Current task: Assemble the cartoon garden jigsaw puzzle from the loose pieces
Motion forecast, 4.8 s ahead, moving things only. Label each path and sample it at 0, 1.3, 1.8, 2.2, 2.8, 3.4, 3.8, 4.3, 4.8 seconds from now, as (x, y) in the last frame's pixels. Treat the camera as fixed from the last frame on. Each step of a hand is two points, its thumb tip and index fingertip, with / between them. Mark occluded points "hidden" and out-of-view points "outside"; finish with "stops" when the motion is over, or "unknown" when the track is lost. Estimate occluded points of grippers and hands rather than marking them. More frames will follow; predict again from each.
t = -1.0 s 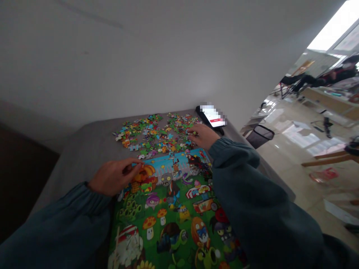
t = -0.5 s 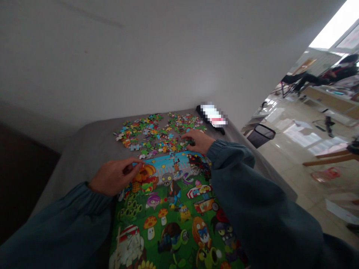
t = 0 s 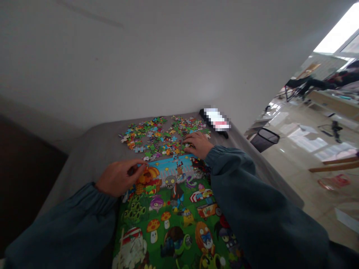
orange and white puzzle piece: (141, 164) (145, 160) (154, 163) (139, 155) (138, 159) (149, 163) stops
orange mushroom puzzle piece: hidden hidden hidden (159, 132) (153, 140) (158, 165) stops
left hand: (145, 167)/(146, 166) (151, 167)/(148, 154) (158, 170)/(158, 166) (145, 158)/(147, 156) (142, 158)/(142, 159) (156, 163)/(150, 163) stops
right hand: (184, 150)/(183, 144) (172, 156)/(164, 151) (159, 171)/(153, 156) (161, 136)/(159, 135) (152, 145)/(156, 140) (155, 173)/(161, 167) (155, 171)/(160, 169) (158, 169)/(162, 169) (159, 169)/(162, 169)

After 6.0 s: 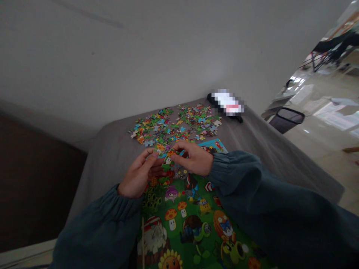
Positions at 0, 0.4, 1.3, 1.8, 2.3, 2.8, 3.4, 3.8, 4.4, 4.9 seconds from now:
orange and white puzzle piece: (160, 153) (162, 153) (163, 154) (136, 142) (150, 152) (158, 158) (159, 161) stops
orange mushroom puzzle piece: (169, 158) (170, 154) (174, 150) (182, 140) (184, 140) (181, 148) (175, 204) (169, 215) (169, 216) (170, 219)
left hand: (163, 153)/(158, 154) (164, 154)/(158, 159) (166, 158)/(162, 157) (138, 146)/(133, 141) (152, 151)/(150, 153) (161, 161)/(159, 152) (161, 160)/(158, 155) stops
right hand: (170, 157)/(173, 157) (171, 155)/(173, 156) (173, 152)/(172, 145) (182, 142)/(181, 135) (184, 142)/(183, 134) (182, 151)/(179, 143) (179, 209)/(166, 202) (174, 218)/(159, 195) (178, 221)/(169, 209) (179, 226)/(173, 212)

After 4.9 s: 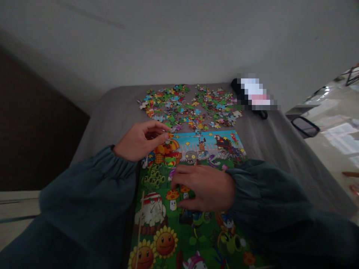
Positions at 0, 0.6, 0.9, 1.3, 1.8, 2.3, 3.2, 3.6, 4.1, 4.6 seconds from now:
orange and white puzzle piece: (169, 137) (172, 139) (175, 141) (190, 186) (185, 190) stops
left hand: (171, 137)/(170, 132) (173, 139)/(170, 134) (183, 150)/(179, 145) (181, 141)/(179, 145) (179, 199)/(191, 157) (182, 198)/(193, 156) (179, 197)/(191, 154) (177, 173)/(181, 133) (169, 142)/(172, 133) (168, 140)/(172, 129)
right hand: (179, 206)/(174, 192) (180, 172)/(182, 167) (181, 149)/(178, 137) (190, 185)/(191, 183) (184, 190)/(184, 186) (182, 192)/(183, 180) (182, 192)/(183, 180) (195, 134)/(194, 138) (201, 128)/(200, 124) (202, 127)/(198, 126)

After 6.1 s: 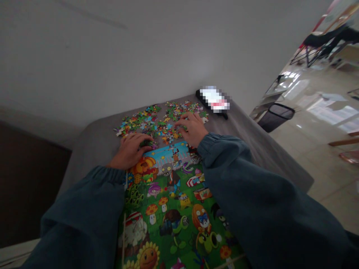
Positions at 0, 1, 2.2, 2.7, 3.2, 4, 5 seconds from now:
purple and green puzzle piece: (155, 143) (154, 142) (161, 160) (163, 159) (131, 144) hidden hidden
grey and white puzzle piece: hidden (176, 130) (176, 167) (165, 170) (172, 151) (172, 145) (171, 147)
left hand: (151, 147)/(152, 141) (155, 146)/(153, 139) (160, 161)/(164, 157) (159, 160)/(160, 148) (130, 145)/(129, 141) (140, 149)/(139, 143) (140, 147)/(139, 147)
right hand: (182, 129)/(174, 127) (179, 129)/(173, 130) (178, 167)/(170, 167) (167, 170)/(156, 153) (174, 150)/(172, 149) (177, 143)/(172, 143) (176, 146)/(172, 145)

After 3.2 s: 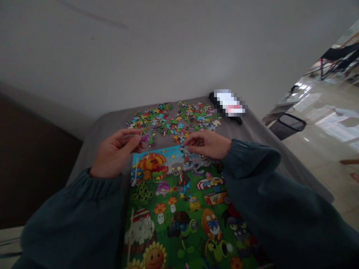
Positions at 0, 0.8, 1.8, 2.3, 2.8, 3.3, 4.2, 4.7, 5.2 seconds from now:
purple and green puzzle piece: (145, 138) hidden hidden hidden hidden hidden (172, 146) stops
green puzzle piece: hidden hidden hidden hidden (143, 132) (145, 129) (162, 144) stops
left hand: (145, 139)/(143, 135) (150, 145)/(149, 139) (151, 143)/(150, 143) (140, 138)/(141, 133) (147, 131)/(145, 130) (151, 126)/(149, 128) (169, 148)/(165, 137) (168, 147)/(164, 141) (171, 149)/(166, 142)
right hand: (187, 149)/(184, 148) (188, 143)/(183, 142) (188, 145)/(182, 144) (188, 145)/(182, 144) (186, 146)/(180, 145) (180, 147)/(177, 142) (174, 152)/(180, 154) (174, 155)/(180, 160) (174, 158)/(178, 163)

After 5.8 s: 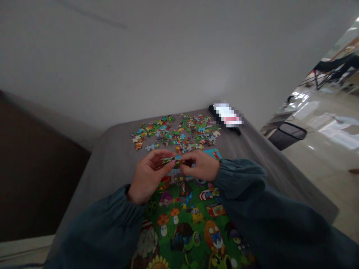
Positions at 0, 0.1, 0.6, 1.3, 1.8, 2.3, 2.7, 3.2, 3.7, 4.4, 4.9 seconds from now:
purple and green puzzle piece: (176, 159) (170, 156) (142, 145) (157, 155) (169, 162) (177, 167) (180, 171) (170, 160) stops
green puzzle piece: (167, 160) (163, 157) (134, 146) (149, 156) (162, 163) (170, 165) (173, 170) (163, 160) (164, 158) (165, 159) (164, 162)
green multicolored puzzle piece: hidden hidden (175, 115) (171, 157) (178, 165) (185, 170) (187, 172) (178, 164) (180, 165) (182, 165) (179, 164)
left hand: (177, 163)/(171, 155) (171, 158)/(164, 150) (143, 146)/(137, 139) (163, 157)/(157, 150) (175, 165)/(168, 159) (175, 164)/(175, 159) (183, 177)/(180, 166) (172, 165)/(164, 153) (172, 166)/(165, 157) (171, 165)/(163, 157) (173, 167)/(167, 157)
right hand: (181, 168)/(181, 173) (186, 166)/(179, 167) (176, 118)/(173, 114) (177, 163)/(165, 151) (176, 172)/(175, 161) (172, 182)/(187, 178) (173, 186)/(187, 183) (179, 166)/(179, 169) (176, 172)/(177, 170) (178, 171)/(176, 171) (179, 164)/(180, 163)

